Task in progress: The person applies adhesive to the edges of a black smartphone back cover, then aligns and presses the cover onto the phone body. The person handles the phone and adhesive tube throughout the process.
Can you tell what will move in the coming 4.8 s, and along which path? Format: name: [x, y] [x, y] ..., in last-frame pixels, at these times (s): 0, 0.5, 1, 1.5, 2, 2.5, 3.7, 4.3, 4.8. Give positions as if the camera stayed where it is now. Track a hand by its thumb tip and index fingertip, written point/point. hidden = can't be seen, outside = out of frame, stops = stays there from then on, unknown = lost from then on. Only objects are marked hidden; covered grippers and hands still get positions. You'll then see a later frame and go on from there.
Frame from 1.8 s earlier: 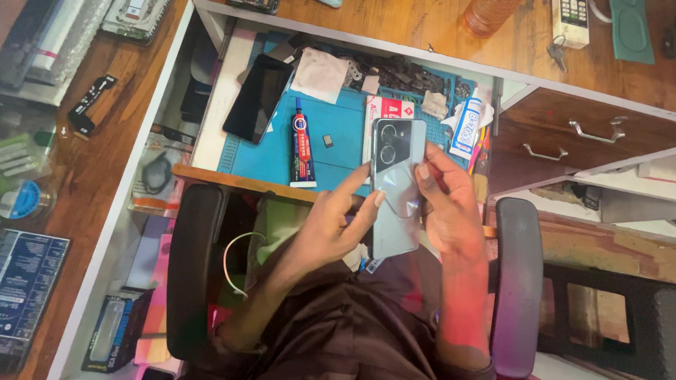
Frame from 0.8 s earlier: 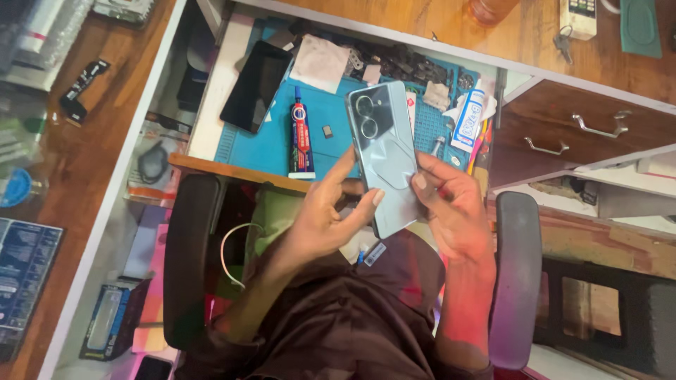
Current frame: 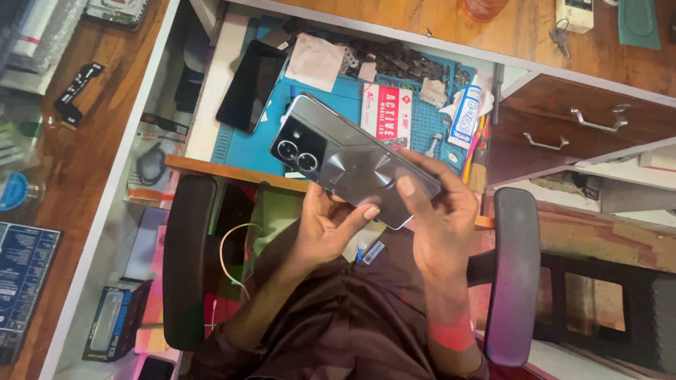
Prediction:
smartphone with printed screen film: [354, 161] [374, 169] [380, 188] [376, 182] [392, 194] [387, 184] [354, 99] [359, 131] [295, 98]
left hand: [370, 210]/[354, 167] [368, 184]/[289, 127] [360, 176]/[371, 156] [346, 174]/[352, 155] [352, 192]/[353, 174] [356, 186]/[353, 162] [345, 112]/[341, 84] [355, 113]/[374, 91] [298, 89]/[295, 58]
right hand: [411, 181]/[410, 157] [422, 187]/[423, 169] [438, 189]/[441, 160] [409, 175]/[410, 154] [404, 196]/[409, 177] [403, 165]/[410, 148] [394, 112]/[386, 90] [389, 149]/[387, 129] [354, 149]/[357, 113]

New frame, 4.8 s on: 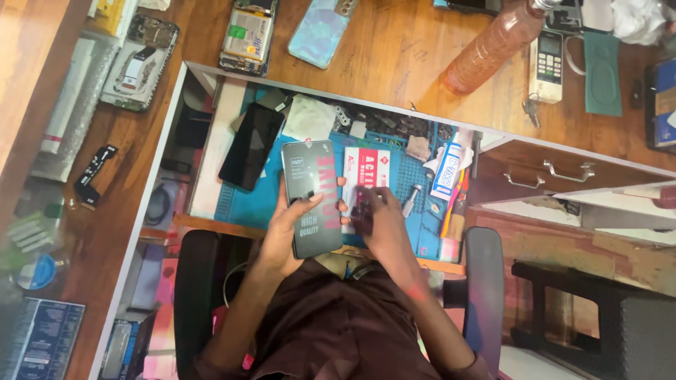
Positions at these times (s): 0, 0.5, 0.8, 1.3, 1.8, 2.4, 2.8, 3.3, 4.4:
smartphone with printed screen film: [313, 198] [313, 202] [324, 192] [313, 173] [355, 203] [350, 195] [338, 164] [310, 168] [312, 214]
green rubber band: hidden hidden hidden [345, 188] [403, 202] [375, 209] [356, 162] [328, 164] [300, 215]
left hand: [317, 197]/[312, 161] [321, 185]/[308, 157] [341, 177]/[295, 130] [334, 172]/[327, 181] [368, 199]/[365, 155] [362, 207]/[376, 166] [349, 132]/[362, 115] [284, 132]/[305, 130] [309, 192]/[313, 172]
right hand: [360, 218]/[362, 187] [390, 152]/[391, 149] [385, 147]/[390, 144] [382, 211]/[363, 208] [387, 224]/[409, 121] [367, 258]/[353, 222] [385, 213]/[361, 191] [346, 231]/[347, 199] [371, 153]/[377, 139]

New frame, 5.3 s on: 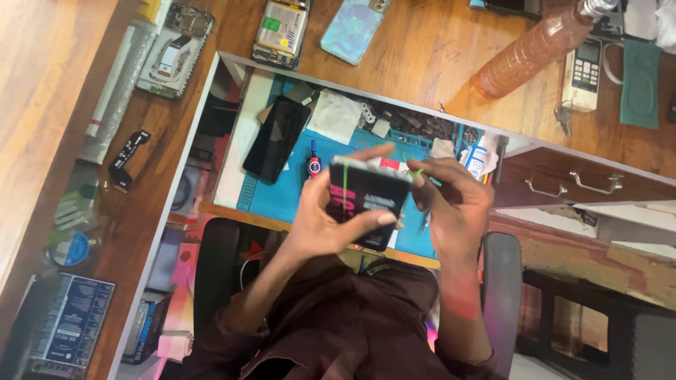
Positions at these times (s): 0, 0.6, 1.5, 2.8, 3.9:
smartphone with printed screen film: [367, 203] [408, 242] [356, 239] [371, 182] [368, 181]
green rubber band: [345, 190] [381, 244] [339, 224] [355, 183] [353, 186]
green rubber band: [416, 173] [431, 228] [472, 214] [392, 183] [384, 180]
left hand: [389, 219]/[381, 160] [399, 251]/[422, 221] [361, 254]/[375, 233] [392, 161]/[404, 119] [352, 111]/[395, 125]
right hand: [417, 177]/[418, 163] [422, 212]/[430, 204] [556, 226]/[552, 239] [395, 257]/[375, 227] [450, 206]/[377, 204]

